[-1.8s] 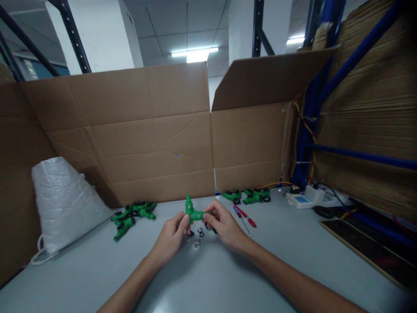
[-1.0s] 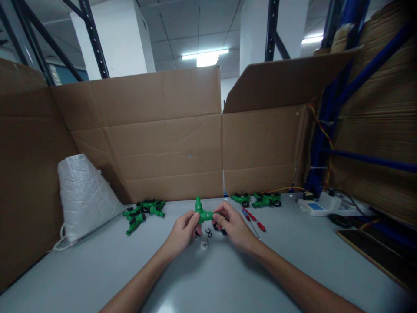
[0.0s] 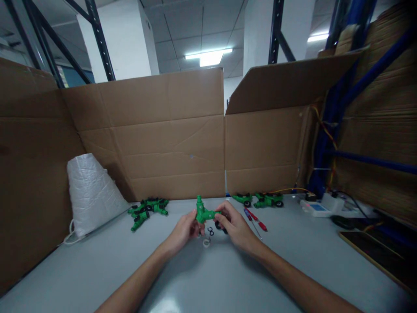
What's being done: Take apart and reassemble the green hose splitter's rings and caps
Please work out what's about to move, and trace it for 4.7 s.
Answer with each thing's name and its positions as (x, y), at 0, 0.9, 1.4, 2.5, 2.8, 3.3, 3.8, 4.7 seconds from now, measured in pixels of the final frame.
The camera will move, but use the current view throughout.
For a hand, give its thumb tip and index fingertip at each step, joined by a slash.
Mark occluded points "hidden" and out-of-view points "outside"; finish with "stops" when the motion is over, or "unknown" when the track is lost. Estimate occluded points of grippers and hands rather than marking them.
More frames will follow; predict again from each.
green hose splitter: (203, 213) (193, 210) (191, 209) (202, 225) (205, 220) stops
round black cap: (218, 225) (218, 225) (220, 224) (215, 220) (213, 218) stops
left hand: (197, 208)/(204, 228) (193, 204)/(192, 210) (192, 204)/(191, 206) (205, 216)/(211, 215) (204, 215)/(210, 213) (204, 215)/(208, 206) (205, 215)/(209, 207) (208, 219)/(208, 209)
right hand: (215, 214)/(218, 216) (222, 223)/(221, 220) (224, 228)/(224, 228) (211, 227)/(209, 229) (215, 222)/(212, 223) (216, 214)/(216, 213) stops

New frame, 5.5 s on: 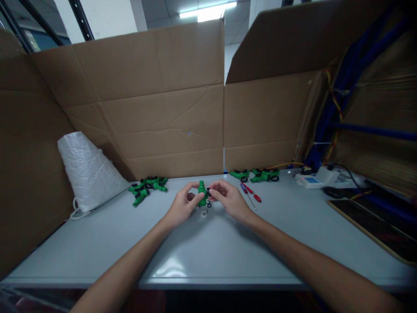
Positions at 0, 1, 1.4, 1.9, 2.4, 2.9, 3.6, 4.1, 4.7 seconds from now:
green hose splitter: (203, 195) (203, 197) (204, 198) (204, 198) (203, 192) (205, 205) (207, 211) (206, 212) (201, 200)
round black cap: (208, 192) (209, 194) (209, 195) (210, 196) (208, 190) (210, 195) (212, 201) (212, 201) hidden
left hand: (205, 196)/(203, 188) (205, 197)/(204, 190) (206, 198)/(204, 193) (206, 199)/(202, 196) (208, 194)/(208, 185) (212, 204)/(208, 196) (213, 202)/(209, 204) (213, 201)/(206, 203) (206, 192)/(201, 193)
right hand: (209, 190)/(210, 191) (209, 193)/(213, 195) (209, 194)/(216, 197) (209, 196)/(216, 199) (208, 192)/(212, 194) (209, 190)/(212, 194) (214, 191)/(215, 209) (215, 191)/(217, 209) (210, 191)/(209, 192)

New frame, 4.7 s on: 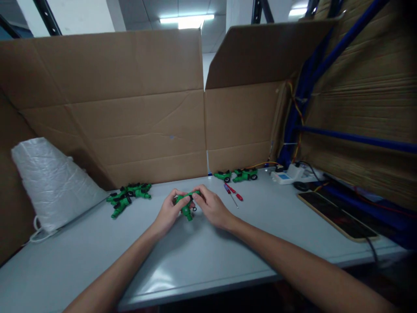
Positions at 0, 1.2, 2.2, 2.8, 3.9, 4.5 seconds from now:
green hose splitter: (186, 205) (187, 198) (189, 203) (188, 197) (187, 199) (182, 200)
left hand: (191, 197)/(186, 198) (187, 194)/(186, 188) (191, 201)/(183, 199) (192, 209)/(192, 203) (188, 195)/(186, 193) (186, 195)/(184, 192)
right hand: (194, 195)/(193, 197) (193, 199)/(192, 192) (195, 196)/(200, 205) (192, 194)/(198, 202) (194, 197)/(197, 204) (189, 208)/(191, 208)

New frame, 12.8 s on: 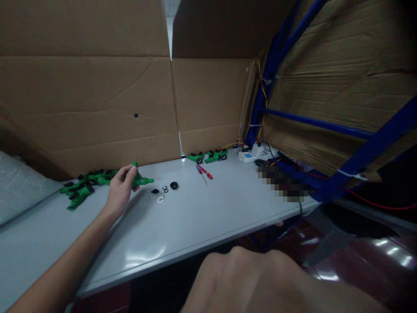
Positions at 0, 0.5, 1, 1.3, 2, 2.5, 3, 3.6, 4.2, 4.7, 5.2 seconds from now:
green hose splitter: (139, 179) (140, 179) (138, 181) (142, 182) (154, 184) (148, 181) (140, 183) (150, 190) (167, 204) (170, 213) (169, 212)
left hand: (138, 168)/(139, 169) (139, 168)/(139, 169) (136, 170)/(136, 172) (139, 172)/(137, 176) (148, 177)/(148, 179) (142, 173)/(141, 177) (136, 173)/(134, 178) (146, 177)/(147, 175) (160, 196)/(163, 197) (160, 190)/(161, 198) (155, 189)/(154, 195)

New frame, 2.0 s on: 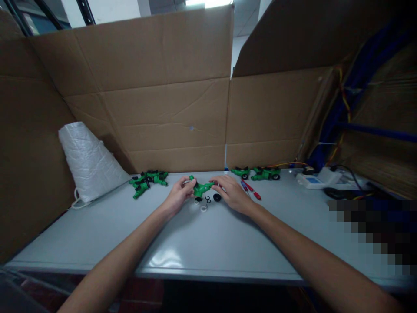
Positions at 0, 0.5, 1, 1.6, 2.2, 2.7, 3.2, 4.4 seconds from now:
green hose splitter: (200, 189) (195, 185) (187, 185) (197, 194) (212, 212) (213, 222) stops
left hand: (198, 182)/(196, 183) (193, 177)/(189, 180) (186, 176)/(182, 180) (195, 181)/(195, 179) (209, 202)/(209, 204) (208, 196)/(207, 204) (201, 194)/(200, 200) (202, 197)/(203, 198)
right hand: (213, 187)/(209, 184) (212, 187)/(211, 180) (211, 194)/(209, 195) (206, 196)/(203, 188) (219, 218)/(216, 209) (221, 226)/(217, 219) (237, 175)/(238, 176) (233, 174)/(234, 173)

